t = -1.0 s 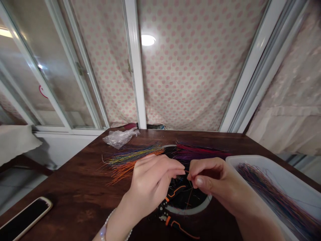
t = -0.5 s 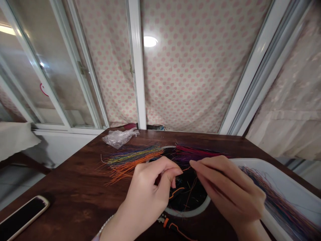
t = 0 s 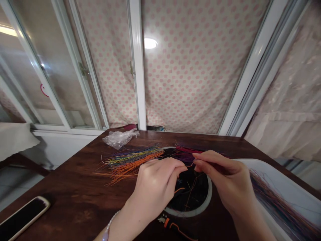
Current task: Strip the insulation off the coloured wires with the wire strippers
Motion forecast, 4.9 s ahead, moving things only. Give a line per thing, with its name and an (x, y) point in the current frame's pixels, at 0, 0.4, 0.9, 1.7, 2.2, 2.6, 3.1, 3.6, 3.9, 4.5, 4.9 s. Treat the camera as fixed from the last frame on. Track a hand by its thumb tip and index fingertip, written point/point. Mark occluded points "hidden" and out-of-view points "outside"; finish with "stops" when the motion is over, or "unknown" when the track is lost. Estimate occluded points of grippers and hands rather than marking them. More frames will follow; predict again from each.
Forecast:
thin orange wire: (194, 181) (196, 181) (196, 184) (200, 185) (195, 193) (194, 195) (197, 179) (193, 183) (189, 183) (184, 179) (183, 178)
left hand: (180, 163)/(185, 173) (180, 163)/(184, 177) (194, 169)/(184, 189) (205, 174)/(196, 191) (208, 175)/(202, 188) (210, 178)/(206, 188) (195, 166)/(196, 167) (189, 166)/(187, 168) (180, 155)/(179, 162) (176, 152)/(171, 162) (171, 150)/(167, 162)
right hand: (195, 162)/(193, 158) (198, 161)/(196, 161) (208, 164)/(204, 166) (204, 165)/(206, 168) (206, 166)/(209, 172) (210, 163)/(214, 166) (200, 157)/(201, 159) (190, 165)/(186, 165) (182, 172)/(188, 145) (190, 164)/(184, 151) (194, 162)/(190, 158)

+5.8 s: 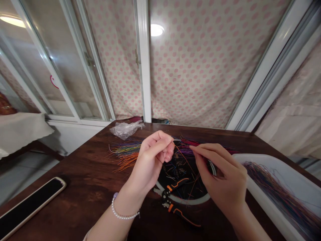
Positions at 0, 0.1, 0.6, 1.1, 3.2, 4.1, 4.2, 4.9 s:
orange and black wire strippers: (170, 199) (170, 199) (170, 199) (170, 199) (170, 199) (169, 197) (170, 195) (197, 183)
thin orange wire: (190, 166) (190, 166) (189, 164) (186, 158) hidden hidden hidden hidden
left hand: (176, 136)/(166, 149) (174, 135)/(165, 148) (173, 134)/(163, 146) (174, 133)/(165, 144) (153, 151)/(152, 148) (162, 157)/(161, 153) (163, 156)/(162, 152) (164, 139)/(165, 138)
right hand: (199, 153)/(188, 151) (199, 153)/(187, 152) (195, 156)/(184, 155) (185, 158)/(180, 149) (233, 189)/(231, 176) (191, 203)/(184, 203) (192, 200)/(183, 200) (193, 186)/(191, 201)

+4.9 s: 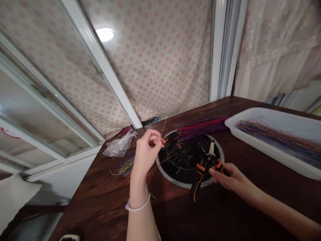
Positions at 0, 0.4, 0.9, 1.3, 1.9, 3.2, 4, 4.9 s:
orange and black wire strippers: (209, 165) (219, 165) (218, 164) (218, 161) (217, 165) (236, 161) (238, 168) (258, 156)
thin orange wire: (160, 139) (162, 147) (165, 156) (163, 137) (182, 145) (208, 163) (226, 177) (203, 161)
left hand: (161, 139)/(161, 137) (167, 132)/(164, 127) (158, 132)/(159, 133) (166, 131)/(166, 125) (176, 146)/(181, 147) (204, 159)/(209, 168) (227, 176)/(227, 180) (202, 152)/(205, 165)
right hand: (207, 168)/(210, 182) (211, 173)/(200, 173) (216, 167)/(215, 182) (218, 164)/(227, 183) (220, 166)/(220, 176) (219, 163)/(220, 171) (222, 171)/(226, 182) (233, 161)/(228, 159)

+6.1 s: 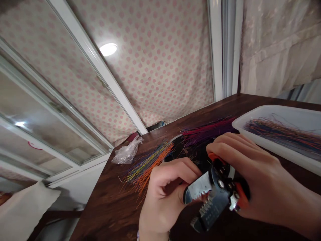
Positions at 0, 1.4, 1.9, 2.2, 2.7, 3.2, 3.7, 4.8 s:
orange and black wire strippers: (222, 185) (231, 179) (230, 179) (230, 178) (229, 177) (229, 177) (230, 177) (228, 174)
thin orange wire: (202, 196) (213, 194) (213, 193) (212, 192) (212, 191) (212, 191) (213, 190) (213, 188)
left hand: (203, 194)/(198, 207) (216, 194)/(208, 205) (218, 198)/(207, 203) (215, 205)/(207, 206) (218, 195)/(209, 201) (215, 191)/(208, 201) (217, 191)/(210, 201) (212, 191)/(208, 197)
right hand: (228, 175)/(210, 164) (236, 169)/(218, 161) (235, 168)/(221, 164) (234, 167)/(223, 166) (233, 168)/(217, 161) (234, 168)/(218, 162) (233, 168)/(218, 162) (228, 166)/(218, 160)

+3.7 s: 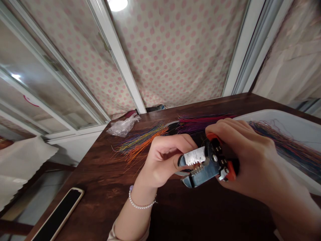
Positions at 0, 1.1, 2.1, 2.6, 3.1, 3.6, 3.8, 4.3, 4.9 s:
thin orange wire: (195, 166) (196, 164) (196, 163) (196, 162) (196, 162) (197, 160) stops
left hand: (198, 166)/(189, 174) (194, 165)/(188, 172) (190, 159)/(190, 166) (199, 164)/(190, 170) (201, 160)/(190, 169) (199, 160)/(190, 168) (198, 160)/(189, 169) (201, 159)/(189, 168) (197, 154)/(190, 165)

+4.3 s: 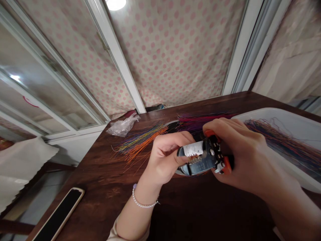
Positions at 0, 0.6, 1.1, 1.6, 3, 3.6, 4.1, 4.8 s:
orange and black wire strippers: (212, 155) (211, 154) (212, 152) (212, 151) (210, 147) (212, 149) (215, 152) (214, 152)
thin orange wire: (194, 159) (192, 158) (194, 156) (194, 153) (189, 149) (190, 154) (188, 157) (188, 157)
left hand: (198, 157)/(187, 166) (194, 153)/(187, 164) (200, 152)/(190, 164) (198, 152)/(196, 162) (202, 148)/(194, 158) (194, 148)/(190, 164) (193, 155)/(188, 169) (191, 157)/(188, 168)
right hand: (215, 154)/(206, 144) (213, 152)/(207, 143) (214, 151)/(206, 143) (213, 150)/(206, 142) (220, 148)/(211, 141) (218, 147)/(206, 137) (222, 151)/(215, 143) (219, 150)/(213, 144)

